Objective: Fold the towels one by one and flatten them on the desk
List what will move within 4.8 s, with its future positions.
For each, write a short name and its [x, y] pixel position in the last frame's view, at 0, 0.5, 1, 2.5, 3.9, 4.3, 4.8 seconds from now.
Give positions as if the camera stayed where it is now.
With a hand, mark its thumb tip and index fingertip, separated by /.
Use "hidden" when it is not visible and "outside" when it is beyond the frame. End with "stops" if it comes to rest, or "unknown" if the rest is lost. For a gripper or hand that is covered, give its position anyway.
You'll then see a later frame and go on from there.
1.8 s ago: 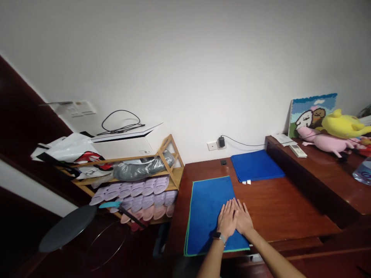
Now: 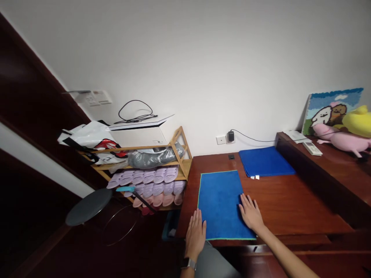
blue towel with green trim: [224, 203] [224, 203] [224, 203] [224, 203] [237, 216] [285, 223] [277, 138]
left hand: [204, 222]/[201, 208] [202, 224]/[200, 210] [234, 179]/[232, 172] [196, 195]/[194, 189] [199, 208]/[200, 209] [231, 166]/[229, 166] [248, 127]/[250, 127]
right hand: [240, 204]/[240, 195] [232, 176]/[234, 170] [233, 178]/[233, 171] [234, 188]/[235, 181] [294, 209]/[282, 204] [337, 167]/[320, 157] [314, 114]/[309, 115]

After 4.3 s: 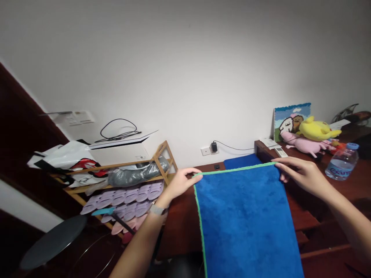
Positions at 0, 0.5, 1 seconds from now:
blue towel with green trim: [248, 222] [248, 148] [248, 173]
left hand: [203, 176]/[203, 177] [224, 140]/[225, 140] [239, 187]/[240, 191]
right hand: [279, 169]/[271, 162] [272, 127]/[270, 128] [274, 181]/[272, 184]

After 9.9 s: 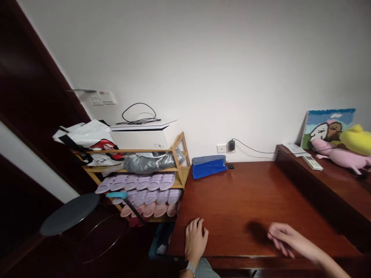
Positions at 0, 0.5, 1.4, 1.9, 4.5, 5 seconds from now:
royal blue towel with white tag: [209, 171] [209, 171] [224, 195] [239, 220] [244, 180] [241, 203]
left hand: [202, 228]/[204, 220] [201, 234]/[203, 223] [201, 230]/[204, 221] [240, 237]/[243, 232] [169, 170]/[163, 166] [188, 219]/[186, 217]
right hand: [256, 219]/[257, 223] [208, 180]/[206, 179] unknown

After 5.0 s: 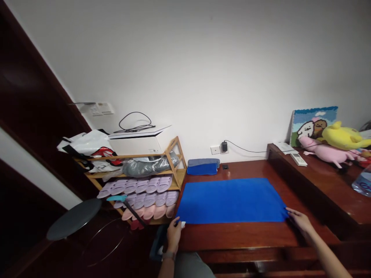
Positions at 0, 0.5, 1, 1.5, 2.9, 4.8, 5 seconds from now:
royal blue towel with white tag: [231, 201] [231, 211] [235, 217] [237, 216] [237, 216] [228, 218] [228, 218]
right hand: [288, 209]/[287, 210] [298, 224]/[295, 223] [306, 237]/[303, 236] [277, 225]/[273, 214] [206, 200]/[207, 192] [275, 189]/[271, 189] [275, 188]/[271, 189]

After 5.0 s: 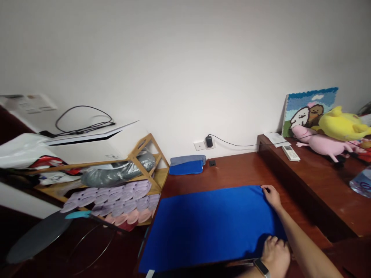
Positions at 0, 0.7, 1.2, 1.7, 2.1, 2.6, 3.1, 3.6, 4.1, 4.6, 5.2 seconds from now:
royal blue towel with white tag: [212, 226] [198, 236] [182, 241] [179, 235] [173, 246] [152, 246] [243, 275] [216, 231] [215, 225] [209, 232] [199, 237]
left hand: [288, 257]/[295, 248] [206, 246]/[205, 248] outside outside [121, 274]/[127, 273] [101, 259]/[103, 256] outside/[201, 271] [186, 245]/[182, 248] [175, 256]/[179, 253] [169, 256]/[172, 250] [158, 237]/[159, 237]
right hand: [264, 188]/[260, 187] [212, 177]/[210, 178] [162, 205]/[158, 207] [160, 205]/[160, 207] [168, 195]/[170, 195] [209, 179]/[211, 174] [275, 173]/[274, 166] [194, 191]/[192, 191] [232, 211]/[230, 203] [199, 197]/[197, 191] [200, 190]/[202, 189]

